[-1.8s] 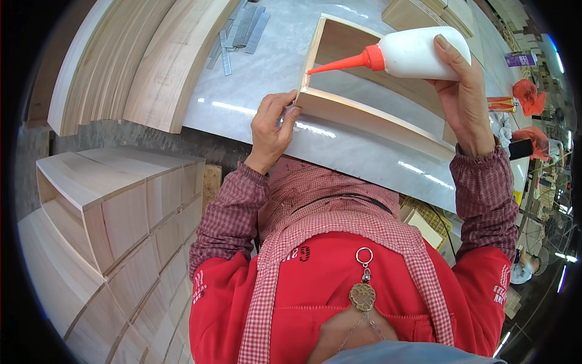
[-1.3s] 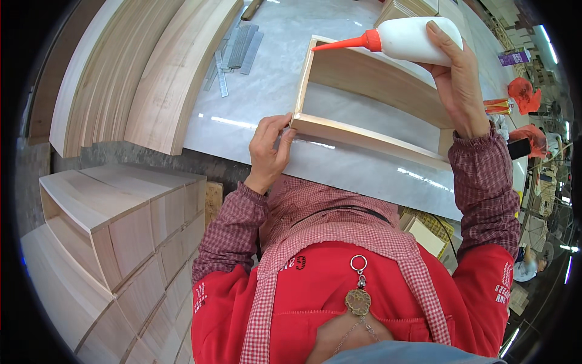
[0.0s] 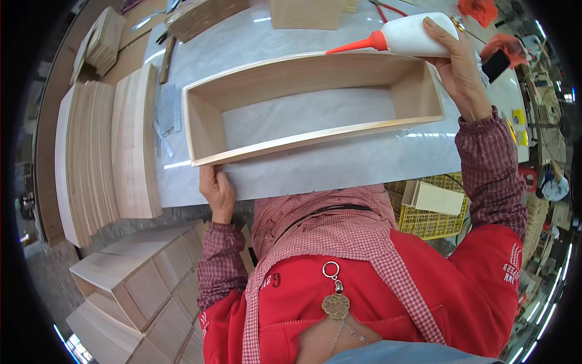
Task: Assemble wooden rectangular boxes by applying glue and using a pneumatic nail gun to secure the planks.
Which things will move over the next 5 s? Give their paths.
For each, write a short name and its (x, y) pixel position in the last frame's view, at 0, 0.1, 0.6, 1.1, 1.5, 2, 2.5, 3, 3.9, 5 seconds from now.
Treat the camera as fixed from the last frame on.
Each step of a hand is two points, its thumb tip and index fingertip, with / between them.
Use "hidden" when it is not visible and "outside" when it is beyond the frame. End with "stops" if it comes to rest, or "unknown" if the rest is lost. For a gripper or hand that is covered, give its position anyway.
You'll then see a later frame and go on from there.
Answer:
white glue bottle with red nozzle: (412, 35) (426, 40) (470, 65) (483, 79) (489, 104) (487, 131) (324, 103) (281, 106) (469, 132) (459, 106)
left hand: (218, 174)/(217, 154) (217, 175)/(216, 155) (212, 176)/(213, 157) (209, 176)/(209, 158) (209, 174)/(208, 155) (209, 172)/(208, 156) (225, 165)/(223, 150) (228, 165)/(226, 147) (216, 167)/(216, 149) (205, 172)/(202, 155)
right hand: (426, 17)/(422, 18) (440, 24)/(435, 25) (482, 55)/(475, 52) (495, 70)/(487, 69) (501, 98)/(493, 94) (503, 129)/(496, 119) (355, 78)/(356, 52) (300, 77)/(313, 52) (488, 118)/(484, 105) (472, 110)/(463, 108)

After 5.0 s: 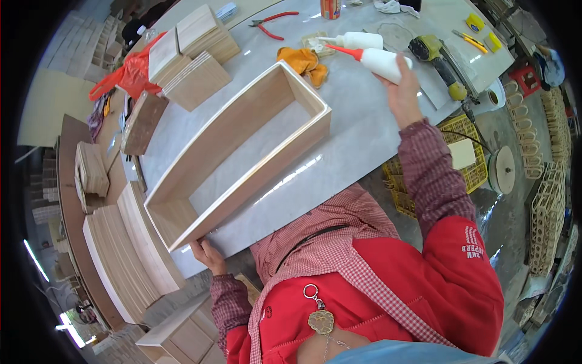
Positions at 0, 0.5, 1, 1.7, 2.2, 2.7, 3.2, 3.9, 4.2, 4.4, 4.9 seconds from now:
white glue bottle with red nozzle: (381, 63) (347, 68) stops
thin rectangular plywood panel: (459, 155) (459, 155) (431, 160) (448, 168) (427, 185) (382, 160) (397, 144) (337, 114) (234, 116) (215, 131) (217, 135)
left hand: (203, 242)/(197, 230) (193, 239)/(186, 226) (193, 257)/(188, 247) (303, 202)/(303, 193) (417, 200)/(417, 188) (304, 195)/(306, 169) (291, 154)/(291, 131) (158, 176)/(155, 152) (126, 211)/(112, 198) (122, 229)/(118, 215) (128, 225)/(123, 212)
right hand: (400, 55)/(393, 59) (441, 122)/(446, 119) (411, 179)/(412, 185) (434, 186)/(431, 184) (410, 229)/(404, 227) (473, 189)/(472, 180) (490, 196)/(489, 186) (474, 130)/(470, 121) (389, 62)/(379, 53) (350, 63)/(343, 54) (349, 82)/(338, 70)

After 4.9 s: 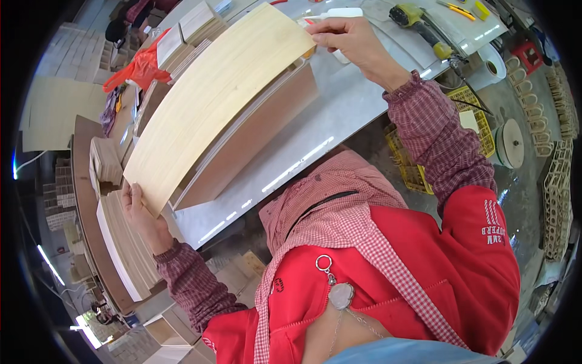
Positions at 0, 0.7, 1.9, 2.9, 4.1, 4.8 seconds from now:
thin rectangular plywood panel: (211, 96) (219, 113) (215, 130) (202, 127) (227, 99) (231, 100)
left hand: (133, 185)/(130, 176) (143, 186)/(141, 179) (154, 184)/(152, 180) (165, 206)/(160, 197) (233, 136)/(212, 89) (227, 161)/(210, 103)
right hand: (316, 38)/(307, 31) (318, 58)/(310, 56) (319, 56)/(316, 52) (297, 51)/(295, 48) (305, 61)/(300, 56) (305, 73)/(302, 70)

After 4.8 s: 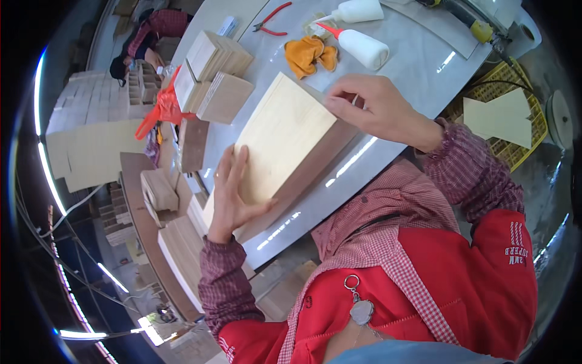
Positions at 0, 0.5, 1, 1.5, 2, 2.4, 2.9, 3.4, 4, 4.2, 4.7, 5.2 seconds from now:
thin rectangular plywood panel: (266, 150) (264, 156) (273, 151) (271, 150) (270, 152) (278, 148) (277, 152) (271, 155) (273, 166) (274, 159) stops
yellow pneumatic nail gun: (457, 11) (457, 11) (457, 11) (457, 11) (457, 11) (457, 11) (457, 11) (457, 11) (457, 11) (457, 11) (457, 11) outside
left hand: (277, 205)/(246, 149) (272, 211)/(246, 158) (268, 194)/(246, 152) (220, 211)/(219, 204) (222, 212)/(193, 199) (299, 189)/(258, 132) (295, 191)/(258, 134) (291, 195)/(254, 135) (296, 198)/(261, 137) (296, 196)/(264, 134) (293, 193)/(256, 133) (297, 188)/(259, 133)
right hand: (340, 107)/(335, 102) (309, 108)/(309, 97) (314, 93)/(325, 93) (323, 88)/(334, 89) (310, 86)/(313, 76) (321, 86)/(325, 80) (318, 93)/(318, 84) (327, 121)/(292, 75) (341, 138)/(291, 119) (336, 127)/(301, 104) (472, 52)/(469, 25) (470, 19)/outside

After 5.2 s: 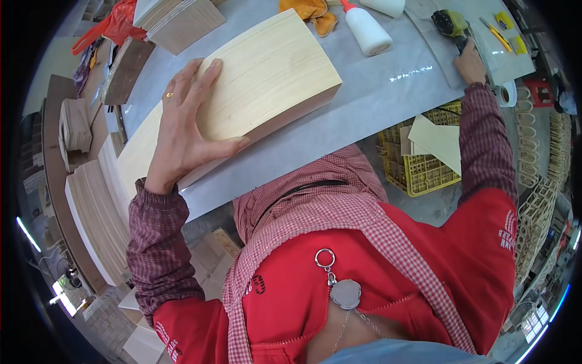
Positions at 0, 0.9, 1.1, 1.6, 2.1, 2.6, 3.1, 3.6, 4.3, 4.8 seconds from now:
yellow pneumatic nail gun: (457, 33) (407, 11) outside outside outside (406, 5) (406, 17) (437, 60) (429, 65) (432, 70)
right hand: (462, 56)/(471, 44) (416, 60)/(415, 35) (408, 25)/(415, 12) (383, 3)/outside (389, 5)/outside (421, 44)/(412, 13) (426, 56)/(428, 26) (448, 116)/(452, 92) (440, 122)/(442, 106) (440, 132)/(444, 105)

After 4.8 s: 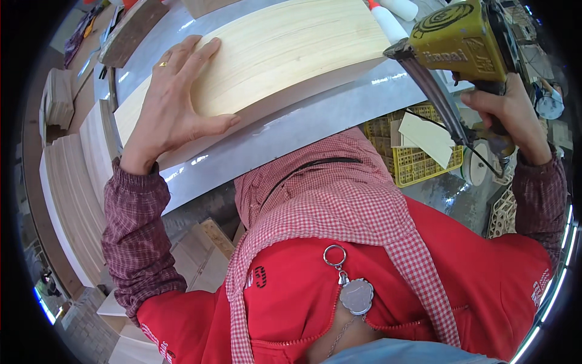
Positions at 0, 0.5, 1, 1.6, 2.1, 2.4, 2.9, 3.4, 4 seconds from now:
yellow pneumatic nail gun: (462, 56) (411, 59) (409, 55) outside outside outside outside outside outside
left hand: (229, 119)/(220, 44) (235, 117)/(226, 42) (236, 114)/(226, 40) (242, 119)/(230, 43) (245, 118)/(233, 41) (237, 125)/(224, 45) (183, 159)/(164, 83) (201, 160)/(174, 74) (200, 162)/(170, 76)
right hand: (467, 98)/(464, 83) (418, 119)/(420, 93) (416, 115)/(420, 100) outside/(346, 3) outside outside outside (266, 9)/outside (250, 16)/outside

